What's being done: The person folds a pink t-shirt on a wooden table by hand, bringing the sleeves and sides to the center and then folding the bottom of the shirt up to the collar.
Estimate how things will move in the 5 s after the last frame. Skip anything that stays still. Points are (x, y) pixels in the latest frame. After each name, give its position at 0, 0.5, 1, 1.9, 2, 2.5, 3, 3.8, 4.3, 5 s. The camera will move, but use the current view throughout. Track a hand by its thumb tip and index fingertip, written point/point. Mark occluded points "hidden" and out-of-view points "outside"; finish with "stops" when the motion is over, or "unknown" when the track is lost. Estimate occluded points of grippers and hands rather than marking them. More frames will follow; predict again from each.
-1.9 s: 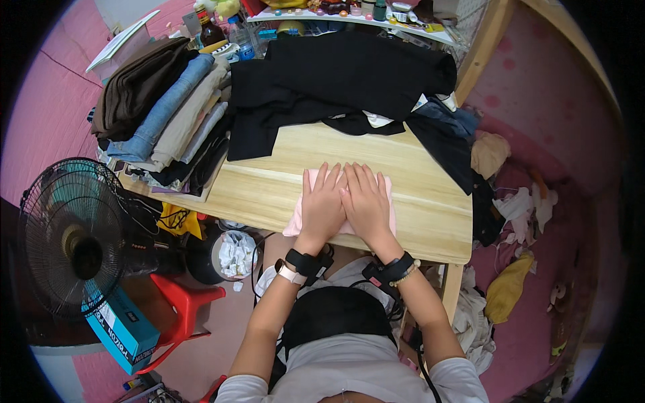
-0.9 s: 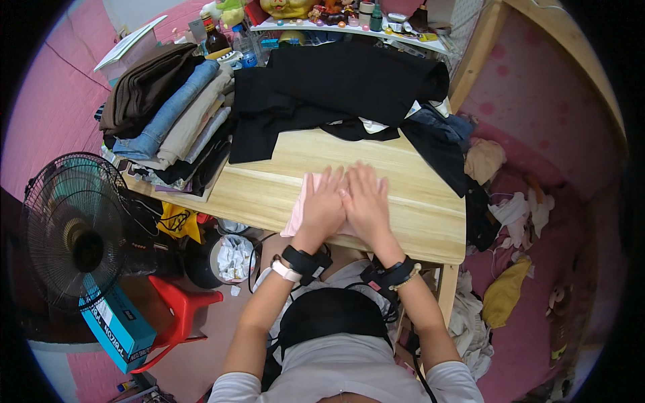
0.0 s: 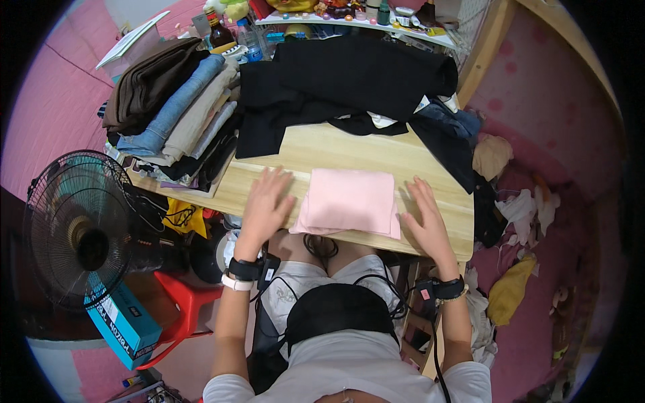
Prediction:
pink t-shirt: (348, 201) (352, 203) (352, 184) (350, 181) (348, 180) (373, 190) (367, 191) (348, 195) stops
left hand: (291, 198)/(289, 175) (315, 222)/(315, 214) (319, 137)/(313, 122) (328, 247)/(325, 220) (335, 247)/(334, 221) (339, 242)/(338, 224) (358, 244)/(358, 227) (242, 226)/(241, 227) (272, 197)/(256, 192) (288, 171)/(286, 148)
right hand: (403, 212)/(408, 185) (388, 231)/(386, 225) (401, 133)/(399, 126) (333, 210)/(333, 189) (330, 203)/(327, 184) (468, 203)/(464, 194) (388, 200)/(379, 170) (396, 188)/(389, 184) (398, 197)/(395, 170) (419, 192)/(414, 180)

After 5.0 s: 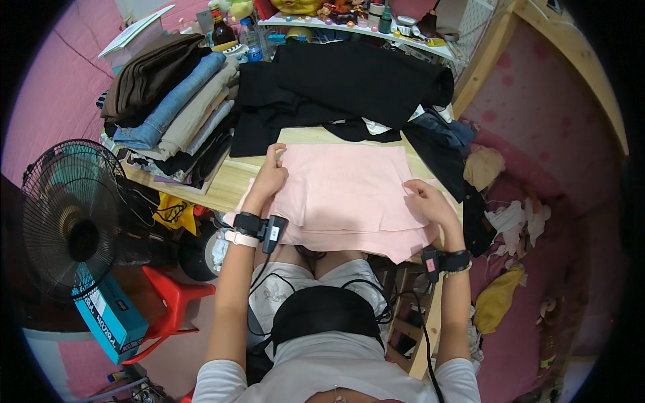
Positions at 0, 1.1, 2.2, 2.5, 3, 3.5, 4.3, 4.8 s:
pink t-shirt: (343, 196) (338, 191) (330, 200) (330, 201) (314, 196) (317, 194) (316, 193) (328, 196)
left hand: (283, 172)/(282, 148) (418, 258)/(419, 223) (412, 258)/(417, 245) (411, 252)/(414, 245) (381, 253)/(376, 251) (395, 261)/(388, 227) (334, 233)/(322, 209) (236, 188)/(228, 193)
right hand: (411, 199)/(406, 187) (431, 198)/(439, 197) (426, 198)/(422, 199) (422, 190)/(413, 190) (385, 183)/(373, 176) (395, 202)/(385, 184) (368, 203)/(364, 185) (264, 162)/(265, 158)

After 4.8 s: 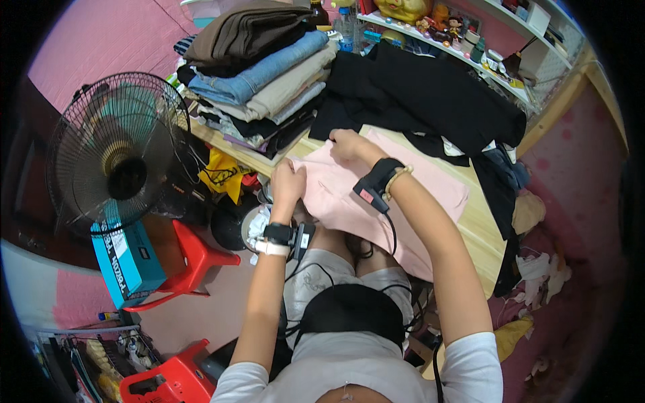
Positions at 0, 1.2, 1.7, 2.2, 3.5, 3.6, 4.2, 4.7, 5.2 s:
pink t-shirt: (388, 201) (399, 206) (390, 204) (394, 205) (403, 220) (404, 220) (406, 205) (407, 204) (404, 221)
left hand: (301, 169)/(290, 172) (348, 212)/(355, 185) (361, 203)/(360, 181) (361, 216)/(357, 185) (321, 231)/(332, 225) (321, 234)/(332, 228) (356, 155)/(357, 159) (356, 161)/(356, 154) (318, 253)/(335, 249)
right hand: (334, 152)/(334, 148) (359, 178)/(364, 169) (351, 170)/(346, 150) (350, 174)/(342, 153) (444, 290)/(438, 279) (445, 291)/(438, 281) (464, 206)/(462, 207) (463, 208)/(463, 207) (451, 301)/(448, 298)

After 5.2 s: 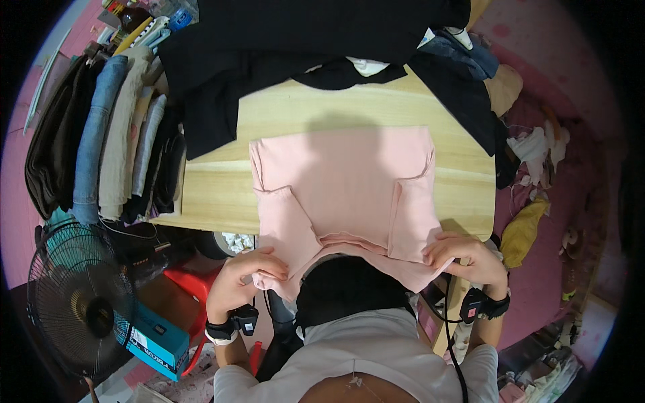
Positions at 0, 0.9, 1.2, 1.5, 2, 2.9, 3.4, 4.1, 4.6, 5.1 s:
pink t-shirt: (345, 196) (347, 216) (345, 216) (346, 214) (350, 193) (339, 162) (333, 171) (349, 179) (374, 166) (369, 177)
left hand: (268, 282)/(281, 274) (275, 281)/(284, 272) (282, 277)/(277, 270) (291, 276)/(275, 262) (301, 270)/(294, 202) (241, 209)/(258, 181) (269, 200)/(256, 191) (309, 239)/(299, 212) (417, 241)/(415, 215) (377, 242)/(371, 207)
right hand: (442, 268)/(437, 268) (450, 258)/(438, 260) (440, 258)/(426, 259) (432, 228)/(407, 202) (398, 183)/(385, 150) (375, 147)/(367, 121) (271, 108)/(260, 109) (330, 78)/(320, 74) (422, 122)/(406, 112) (346, 87)/(339, 77)

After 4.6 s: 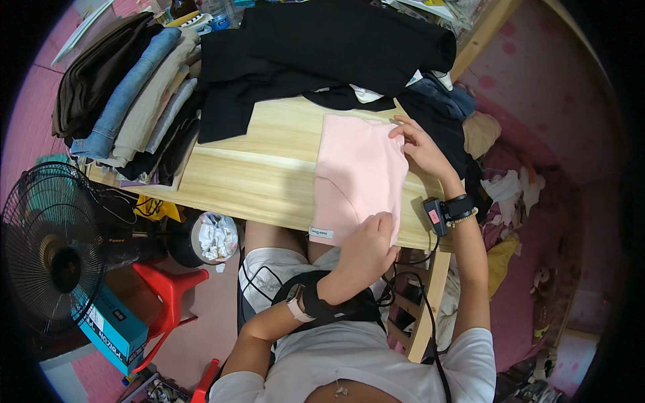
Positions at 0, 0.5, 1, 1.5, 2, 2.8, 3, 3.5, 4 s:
pink t-shirt: (359, 178) (355, 180) (355, 177) (358, 180) (352, 181) (351, 187) (352, 187) (347, 188) (326, 184)
left hand: (392, 246)/(391, 221) (357, 235)/(354, 203) (396, 239)/(398, 218) (328, 216)/(324, 192) (317, 208)/(302, 186) (319, 203)/(300, 175) (320, 206)/(304, 174) (309, 203)/(304, 171) (275, 180)/(275, 157)
right hand: (404, 149)/(391, 138) (346, 107)/(342, 99) (375, 128)/(372, 115) (383, 204)/(392, 198) (374, 203)/(378, 193) (377, 227)/(388, 210) (378, 226)/(389, 211) (371, 224)/(377, 207) (340, 223)/(346, 219)

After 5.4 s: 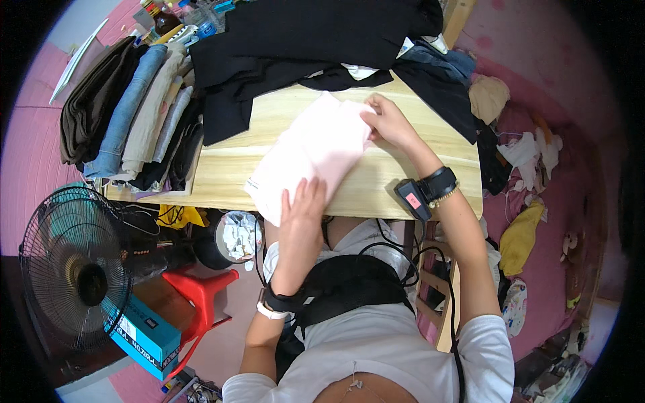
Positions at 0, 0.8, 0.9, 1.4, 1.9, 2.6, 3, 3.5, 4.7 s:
pink t-shirt: (312, 156) (312, 156) (314, 156) (307, 157) (305, 157) (318, 172) (319, 169) stops
left hand: (310, 218)/(322, 181) (315, 223)/(325, 185) (314, 220)/(325, 185) (307, 221)/(311, 190) (303, 224)/(310, 189) (254, 210)/(255, 187) (321, 178)/(297, 146) (326, 168)/(318, 136) (272, 208)/(284, 185)
right hand: (358, 113)/(362, 112) (372, 126)/(372, 119) (373, 126)/(373, 119) (372, 137)/(365, 120) (365, 149)/(353, 139) (388, 205)/(381, 181) (336, 167)/(338, 139) (331, 160)/(332, 127) (366, 195)/(346, 182)

